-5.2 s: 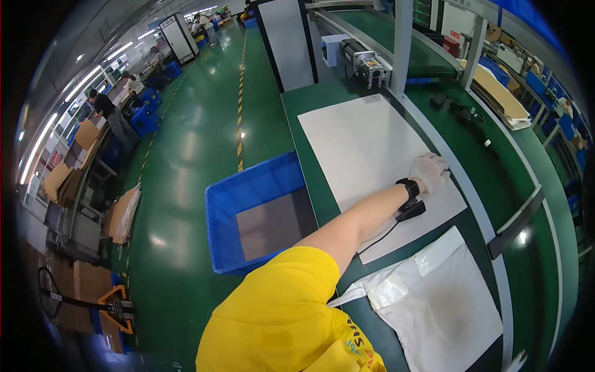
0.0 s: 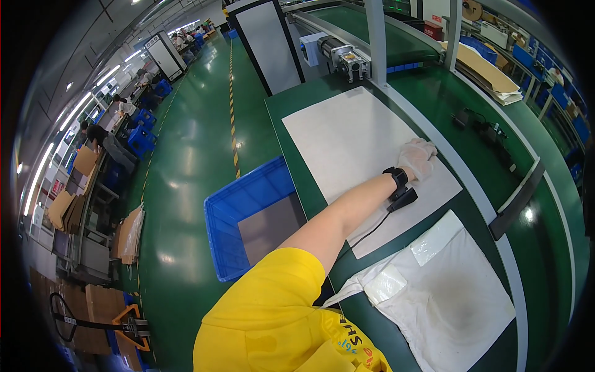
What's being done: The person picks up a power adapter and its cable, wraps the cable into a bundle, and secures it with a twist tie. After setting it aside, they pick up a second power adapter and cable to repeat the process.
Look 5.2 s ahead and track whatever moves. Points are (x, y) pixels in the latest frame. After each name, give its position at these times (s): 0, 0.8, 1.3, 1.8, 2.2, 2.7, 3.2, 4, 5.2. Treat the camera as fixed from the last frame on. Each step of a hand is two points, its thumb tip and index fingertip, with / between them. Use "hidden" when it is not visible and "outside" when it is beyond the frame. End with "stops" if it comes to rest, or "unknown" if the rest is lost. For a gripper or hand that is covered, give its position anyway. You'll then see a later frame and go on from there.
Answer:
black power adapter with cable: (487, 133) (487, 133) (487, 133) (487, 133) (502, 149) (527, 159) (343, 27) (491, 234) (400, 130)
black power adapter with cable: (461, 119) (461, 119) (461, 119) (461, 119) (461, 119) (461, 119) (461, 119) (461, 119) (484, 155)
left hand: (432, 158)/(433, 154) (433, 157)/(433, 152) (425, 147)/(420, 142) (509, 184)/(511, 178) (503, 175)/(505, 162) (527, 158)/(541, 153) (352, 22)/(348, 18) (528, 201)/(532, 207) (486, 167)/(491, 155)

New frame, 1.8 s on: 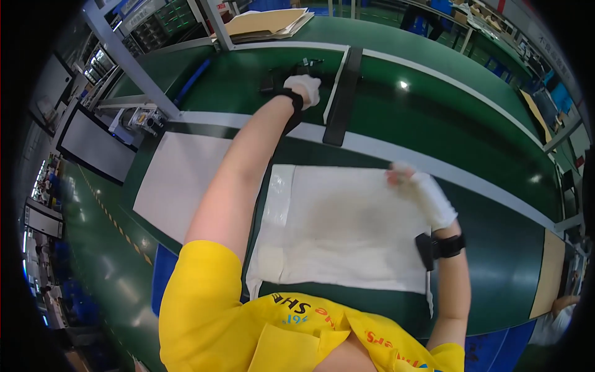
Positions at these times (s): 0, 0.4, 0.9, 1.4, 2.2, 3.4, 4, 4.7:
black power adapter with cable: (299, 72) (299, 71) (295, 67) (114, 110) (268, 170) (197, 145) stops
black power adapter with cable: (268, 85) (268, 85) (268, 85) (268, 85) (268, 85) (291, 89) (134, 38) (150, 74)
left hand: (315, 94)/(316, 86) (313, 89)/(309, 78) (285, 70)/(292, 53) (109, 109)/(107, 106) (234, 133)/(266, 120) (286, 101)/(284, 88) (118, 72)/(88, 53) (161, 93)/(111, 76)
right hand: (407, 172)/(393, 167) (370, 200)/(366, 182) (366, 190)/(372, 161) (356, 189)/(377, 150) (328, 256)/(322, 212) (327, 236)/(324, 208) (272, 231)/(322, 122) (295, 305)/(300, 287)

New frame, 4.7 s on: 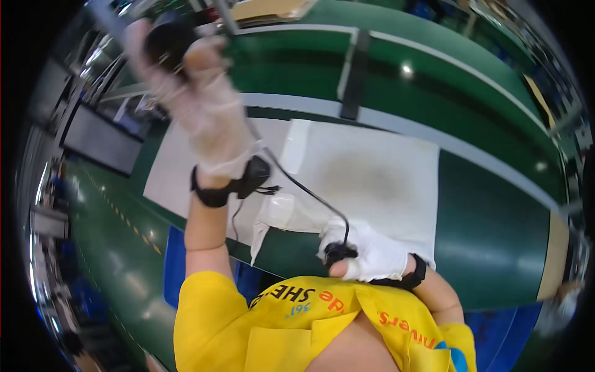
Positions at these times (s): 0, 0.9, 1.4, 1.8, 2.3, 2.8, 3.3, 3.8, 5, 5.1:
black power adapter with cable: (172, 45) (473, 146) (390, 305) (394, 295) (412, 175) (404, 197) (465, 235) (461, 221) (443, 210) (447, 210)
left hand: (206, 41)/(146, 25) (377, 129)/(375, 84) unknown
right hand: (329, 276)/(330, 259) (346, 278)/(349, 263) (339, 302)/(330, 291) (341, 297)/(333, 279) (458, 214)/(469, 202) (449, 226)/(456, 205) (437, 231)/(448, 226) (442, 213)/(448, 203) (418, 213)/(415, 200) (417, 214)/(416, 200)

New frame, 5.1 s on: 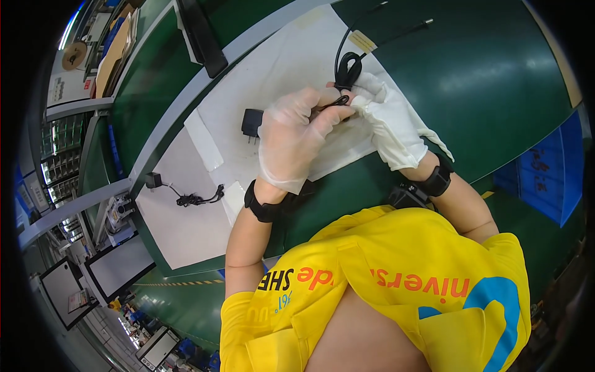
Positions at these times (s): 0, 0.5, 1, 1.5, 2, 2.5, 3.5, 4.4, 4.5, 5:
black power adapter with cable: (346, 78) (338, 86) (353, 81) (348, 83) (342, 86) (347, 82) (337, 89) (319, 92) (319, 92) (331, 80)
left hand: (345, 111)/(335, 106) (342, 112)/(323, 116) (334, 116)/(324, 88) (326, 117)/(333, 104) (327, 127)/(333, 107) (326, 119)/(337, 99) (319, 126)/(325, 114) (315, 113)/(314, 105) (316, 114)/(312, 109) (329, 130)/(327, 102)
right hand: (347, 96)/(336, 82) (348, 104)/(344, 84) (351, 86)/(347, 71) (344, 94)/(339, 84) (346, 103)/(340, 91) (342, 99)/(338, 88) (338, 105)/(331, 89) (330, 115)/(322, 96) (334, 114)/(327, 95) (336, 90)/(331, 77)

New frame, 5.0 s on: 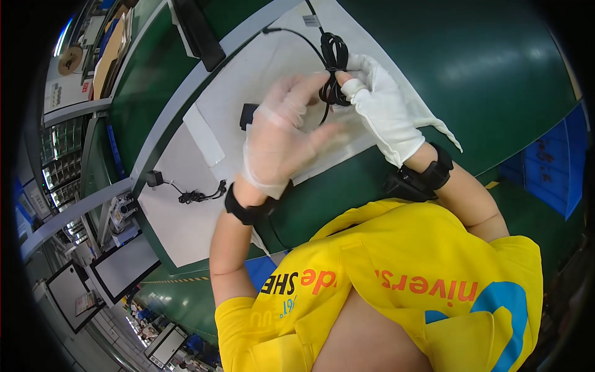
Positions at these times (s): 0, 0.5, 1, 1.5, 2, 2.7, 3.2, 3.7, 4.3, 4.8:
black power adapter with cable: (333, 68) (328, 68) (340, 58) (321, 69) (315, 73) (318, 71) (324, 65) (326, 66) (315, 69) (316, 68)
left hand: (333, 120)/(331, 91) (311, 107)/(308, 99) (258, 95)/(272, 85) (307, 101)/(300, 100) (309, 105)/(300, 91) (309, 104)/(300, 96) (313, 103)/(309, 95) (318, 102)/(314, 101) (312, 107)/(302, 107) (313, 101)/(303, 101)
right hand: (339, 78)/(333, 66) (334, 85)/(330, 68) (347, 68)/(336, 54) (320, 85)/(317, 71) (309, 85)/(306, 77) (322, 86)/(306, 72) (321, 85)/(312, 69) (323, 85)/(314, 73) (326, 93)/(312, 73) (322, 95)/(316, 71)

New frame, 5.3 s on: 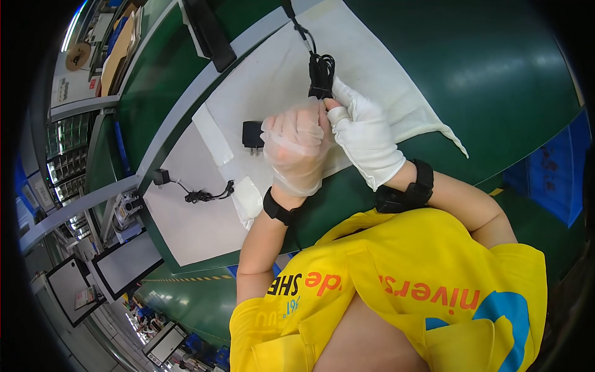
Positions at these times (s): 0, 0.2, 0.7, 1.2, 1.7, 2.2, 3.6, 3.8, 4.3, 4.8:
black power adapter with cable: (321, 77) (323, 75) (324, 75) (336, 74) (340, 73) (342, 69) (342, 68) (342, 67) (331, 71) (336, 66)
left hand: (319, 109)/(318, 109) (323, 107)/(323, 106) (327, 103)/(321, 101) (326, 113)/(322, 110) (327, 106)/(319, 105) (329, 117)/(325, 109) (329, 107)/(324, 101) (330, 111)/(325, 106) (336, 102)/(333, 101) (330, 102)/(325, 100)
right hand: (332, 112)/(326, 83) (335, 111)/(327, 82) (336, 113)/(327, 86) (337, 95)/(336, 71) (347, 94)/(345, 67) (345, 88)/(346, 61) (342, 89)/(341, 68) (343, 88)/(343, 69) (337, 103)/(337, 79) (338, 99)/(337, 73)

